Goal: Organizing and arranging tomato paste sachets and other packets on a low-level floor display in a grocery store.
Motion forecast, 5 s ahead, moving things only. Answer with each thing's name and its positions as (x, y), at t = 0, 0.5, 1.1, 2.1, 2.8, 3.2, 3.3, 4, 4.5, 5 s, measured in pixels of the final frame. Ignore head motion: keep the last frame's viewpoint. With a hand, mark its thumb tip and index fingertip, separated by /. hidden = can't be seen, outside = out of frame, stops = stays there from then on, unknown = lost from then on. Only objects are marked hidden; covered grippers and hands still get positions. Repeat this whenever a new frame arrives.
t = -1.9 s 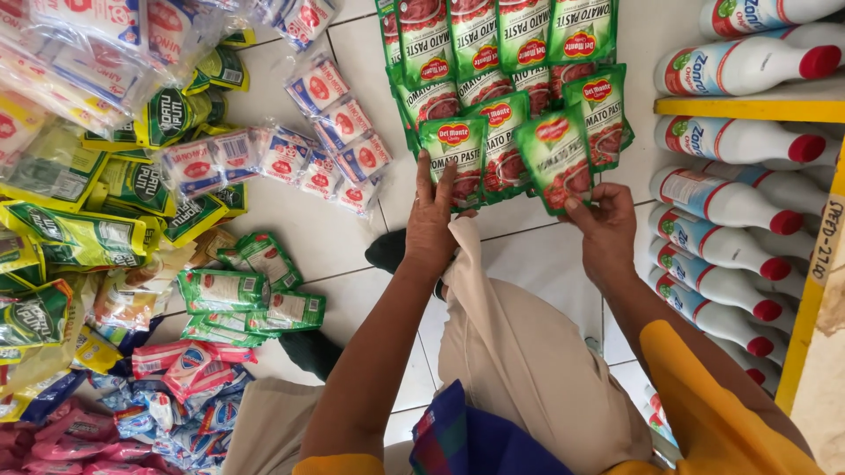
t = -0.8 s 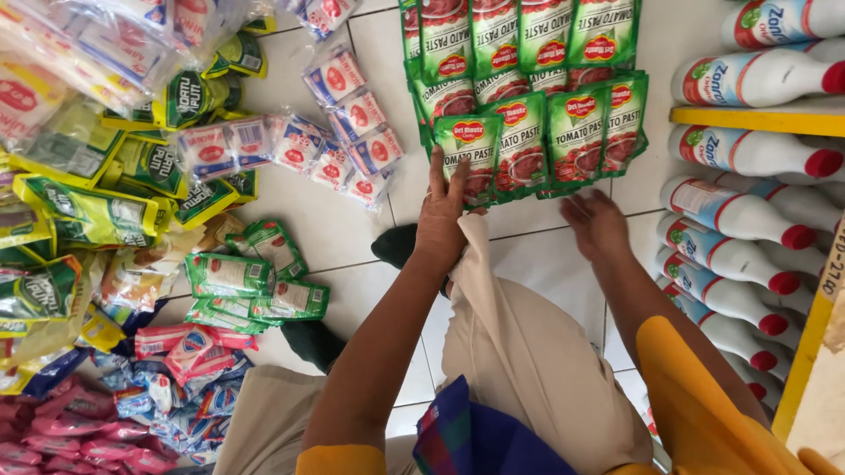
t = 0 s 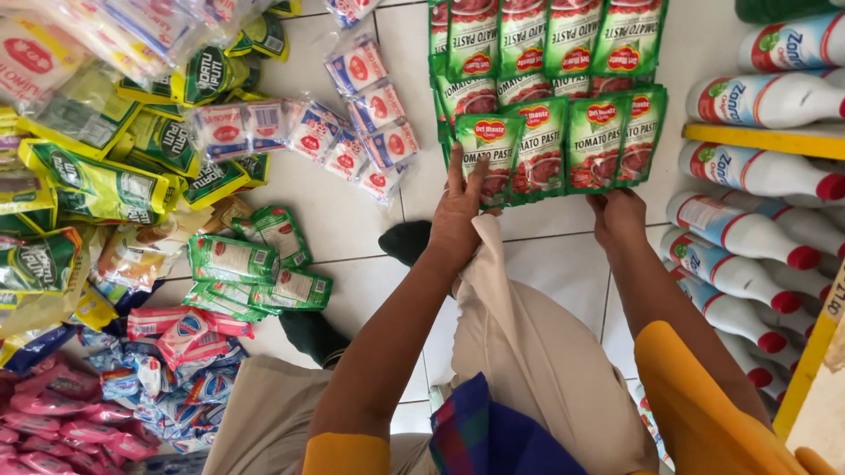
green tomato paste sachet: (281, 236) (281, 236) (281, 236) (314, 182) (292, 160) (310, 165) (326, 158) (398, 138) (463, 132) (514, 101)
green tomato paste sachet: (235, 260) (235, 260) (235, 260) (235, 260) (252, 238) (260, 225) (262, 203) (316, 171) (384, 126) (428, 81)
left hand: (495, 214)/(486, 156) (484, 214)/(474, 160) (392, 194)/(380, 173) (258, 212)/(227, 192) (269, 272)/(237, 228) (281, 238)/(242, 209) (269, 216)/(232, 197) (264, 190)/(246, 151) (378, 141)/(375, 110) (430, 106)/(414, 67)
right hand: (609, 187)/(608, 175) (615, 190)/(643, 154) (439, 179)/(436, 158) (286, 212)/(281, 171) (252, 202)/(246, 167) (276, 196)/(275, 163) (292, 187)/(294, 157) (396, 160)/(393, 132) (470, 155)/(469, 114) (511, 123)/(528, 86)

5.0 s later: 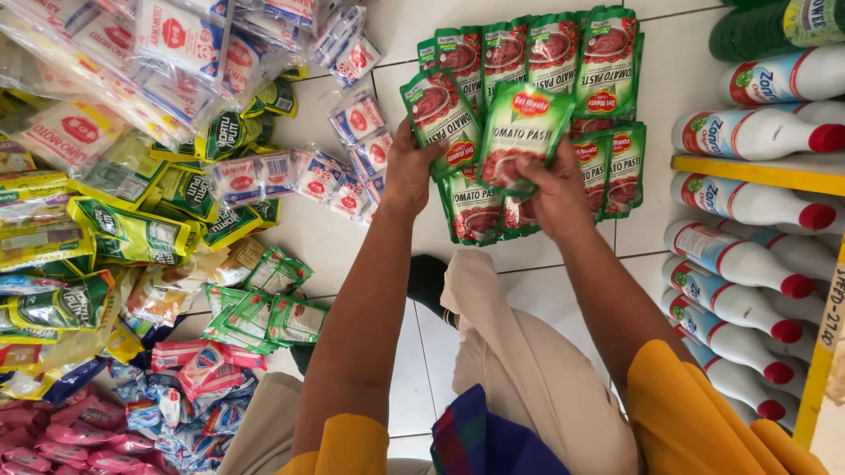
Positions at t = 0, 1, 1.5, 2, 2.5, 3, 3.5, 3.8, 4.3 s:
green tomato paste sachet: (523, 137) (524, 68) (526, 78) (517, 89) stops
green tomato paste sachet: (442, 121) (466, 116) (465, 99) (457, 103) (463, 103) (466, 103) (457, 98) stops
green tomato paste sachet: (276, 274) (276, 274) (276, 274) (276, 274) (276, 274) (276, 274) (276, 274) (276, 274) (286, 256)
left hand: (446, 144)/(430, 109) (434, 131)/(441, 84) (468, 131)/(438, 113) (468, 135)/(423, 107) (465, 145)/(437, 110) (459, 161)/(438, 117) (415, 205)/(389, 174) (315, 242)/(308, 240) (282, 280)/(241, 258)
right hand: (521, 158)/(536, 124) (517, 96)/(536, 48) (496, 136)/(508, 116) (513, 133)/(529, 98) (515, 133)/(532, 99) (511, 130)/(528, 98) (402, 179)/(394, 153) (313, 245)/(307, 232) (315, 282)/(308, 269)

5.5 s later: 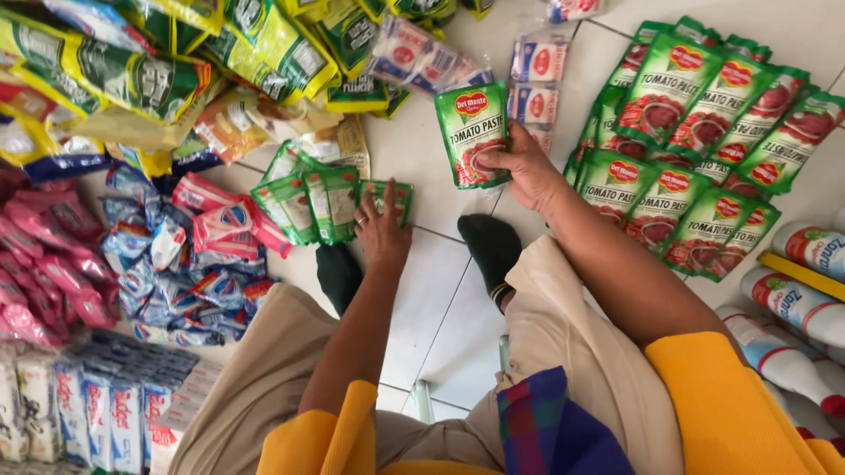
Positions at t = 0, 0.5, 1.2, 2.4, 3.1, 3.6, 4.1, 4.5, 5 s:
green tomato paste sachet: (475, 135) (545, 139) (803, 166) (800, 173) (787, 168) stops
green tomato paste sachet: (384, 202) (493, 167) (750, 183) (768, 152) stops
green tomato paste sachet: (334, 203) (334, 203) (334, 203) (334, 203) (334, 203) (359, 174) (405, 166) (413, 153) (408, 142)
green tomato paste sachet: (289, 210) (289, 210) (289, 210) (289, 210) (289, 210) (289, 210) (289, 210) (301, 191) (318, 172)
left hand: (410, 225)/(389, 178) (498, 177)/(501, 147) (765, 217)/(790, 160) (729, 253)/(759, 214) (435, 182)/(417, 171) (372, 204)/(332, 177) (378, 184)/(372, 159) (324, 196)/(265, 195) (335, 195)/(304, 181)
right hand: (483, 153)/(487, 123) (584, 172)/(583, 139) (838, 204)/outside (791, 195)/outside (456, 186)/(448, 170) (401, 201)/(398, 191) (396, 187)/(398, 170) (404, 179)/(407, 155) (409, 172)/(413, 146)

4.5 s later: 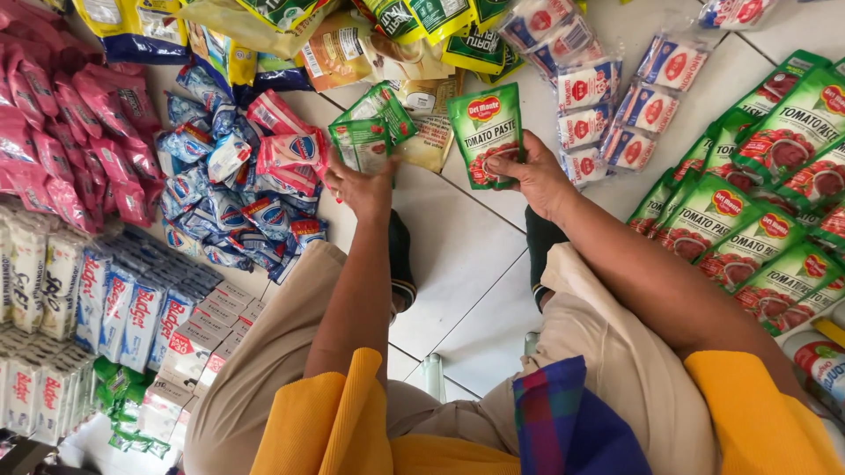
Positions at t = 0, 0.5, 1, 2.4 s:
green tomato paste sachet: (488, 136) (489, 124) (584, 120) (725, 273)
green tomato paste sachet: (363, 148) (389, 132) (531, 120) (694, 248)
left hand: (391, 159)/(334, 144) (409, 162)/(379, 140) (551, 171)/(556, 128) (707, 291)/(715, 232)
right hand: (491, 163)/(495, 138) (503, 157)/(508, 130) (617, 182)/(631, 136) (763, 322)/(801, 304)

